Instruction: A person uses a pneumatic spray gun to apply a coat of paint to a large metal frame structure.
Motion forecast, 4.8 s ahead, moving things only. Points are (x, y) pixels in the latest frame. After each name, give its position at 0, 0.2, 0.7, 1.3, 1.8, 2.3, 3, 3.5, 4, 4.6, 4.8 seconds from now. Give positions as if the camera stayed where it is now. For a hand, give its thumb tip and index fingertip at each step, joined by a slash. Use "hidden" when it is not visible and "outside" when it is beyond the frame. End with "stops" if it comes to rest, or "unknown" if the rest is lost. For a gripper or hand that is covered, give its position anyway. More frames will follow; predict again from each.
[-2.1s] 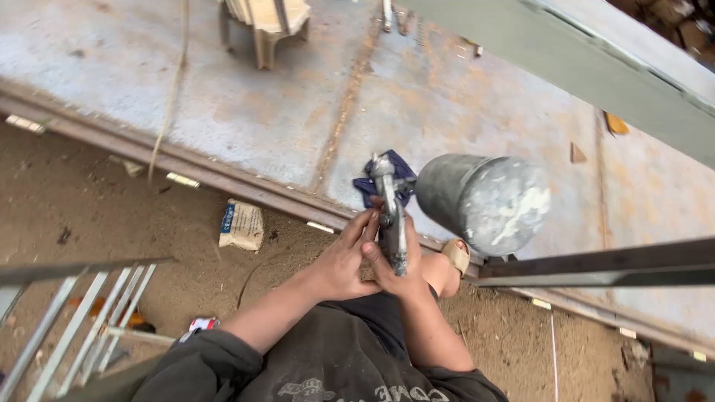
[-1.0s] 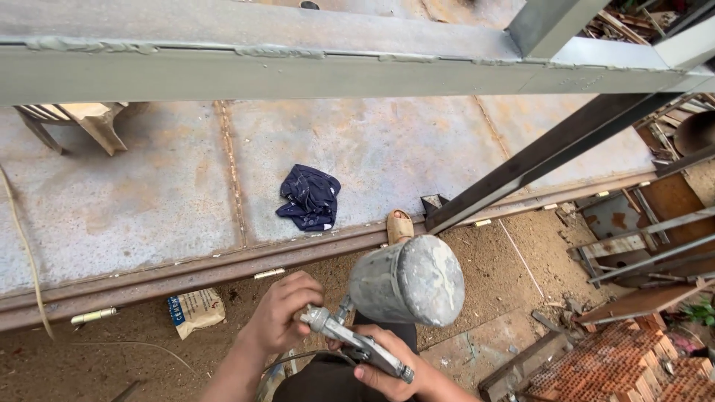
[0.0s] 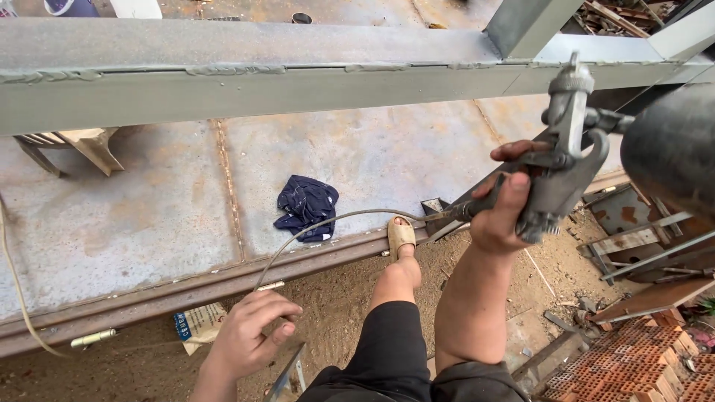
metal spray gun with paint cup and air hose: (581, 140) (542, 136) (574, 114) (513, 101) (530, 98) (458, 92) (439, 82) (392, 83) (314, 194) (397, 183) (412, 181)
left hand: (294, 330)/(301, 315) (294, 323)/(302, 312) (315, 320)/(320, 314) (324, 316)/(328, 313) (313, 308)/(318, 301) (330, 323)/(330, 318) (345, 319)/(338, 320) (345, 325)/(330, 326) (276, 369)/(78, 347) outside/(341, 317) outside/(382, 366)
right hand: (527, 170)/(589, 143) (487, 167)/(542, 126) (518, 145)/(555, 115) (456, 150)/(477, 119) (469, 145)/(482, 119) (404, 149)/(423, 110) (399, 134)/(437, 87) (349, 150)/(359, 116) (256, 291)/(254, 255) (285, 284)/(303, 262) (353, 214)/(409, 178)

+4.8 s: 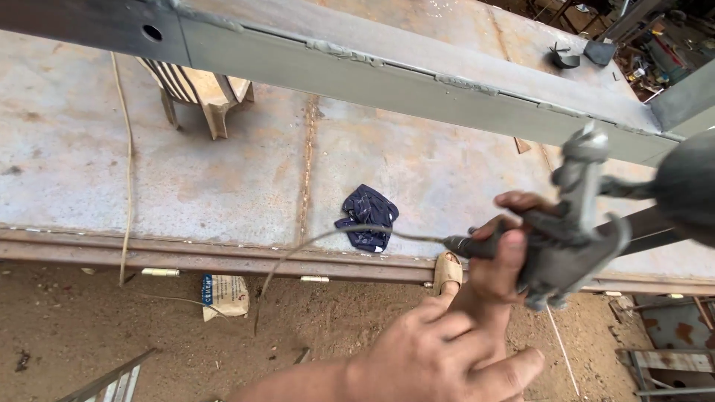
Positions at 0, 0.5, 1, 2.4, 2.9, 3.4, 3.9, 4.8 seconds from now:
metal spray gun with paint cup and air hose: (587, 212) (488, 138) (574, 171) (368, 23) (474, 92) outside outside outside
left hand: (515, 390)/(534, 360) (476, 378)/(465, 382) (422, 296)/(457, 345) unknown
right hand: (516, 226)/(578, 209) (432, 189)/(497, 146) (495, 194)/(536, 161) (322, 112)/(319, 101) (426, 185)/(476, 89) (651, 151)/outside outside outside

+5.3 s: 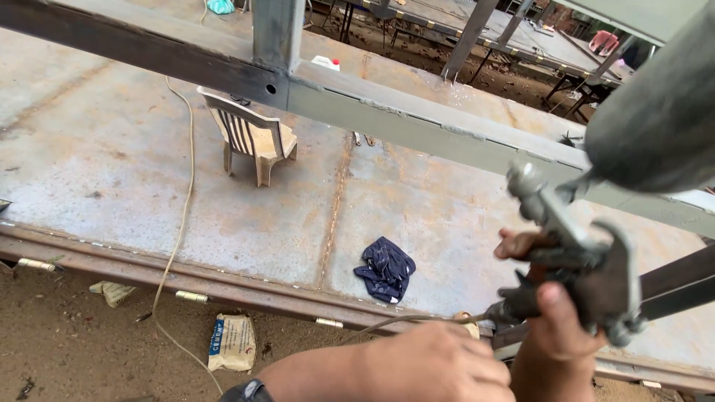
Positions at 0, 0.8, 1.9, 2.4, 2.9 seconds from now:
metal spray gun with paint cup and air hose: (581, 218) (448, 307) (458, 334) (464, 334) (446, 352)
left hand: outside/(490, 397) (438, 309)/(416, 311) (424, 340)/(428, 337) (424, 335)/(435, 337) (423, 331)/(384, 354)
right hand: (546, 289)/(555, 237) (409, 377)/(404, 349) (454, 394)/(437, 365) (454, 401)/(439, 367) (432, 401)/(427, 379)

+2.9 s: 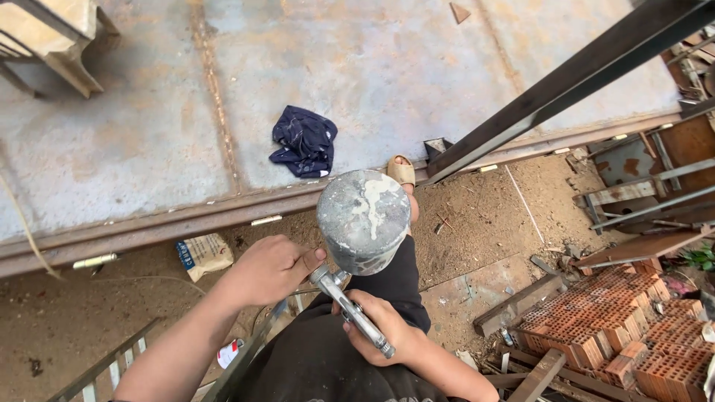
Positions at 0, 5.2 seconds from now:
metal spray gun with paint cup and air hose: (355, 262) outside
right hand: (347, 325)/(339, 302) (679, 79)/outside

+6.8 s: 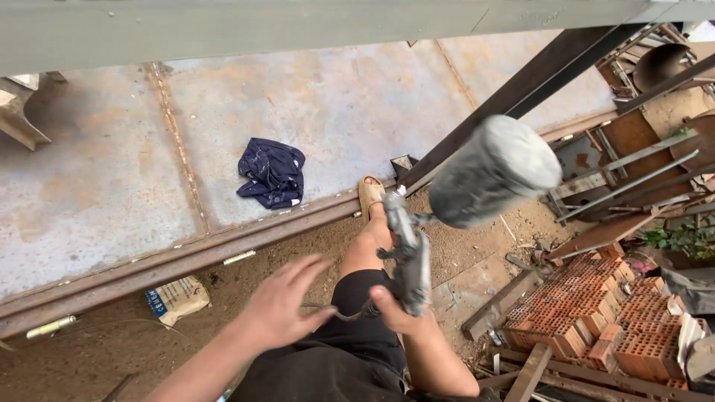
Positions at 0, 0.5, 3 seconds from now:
metal spray gun with paint cup and air hose: (441, 214) (367, 140) (274, 58)
left hand: (335, 320)/(330, 266) (321, 216)/(342, 148) outside/(322, 60)
right hand: (376, 291)/(408, 225) (347, 313)/(391, 233) (337, 277)/(359, 245)

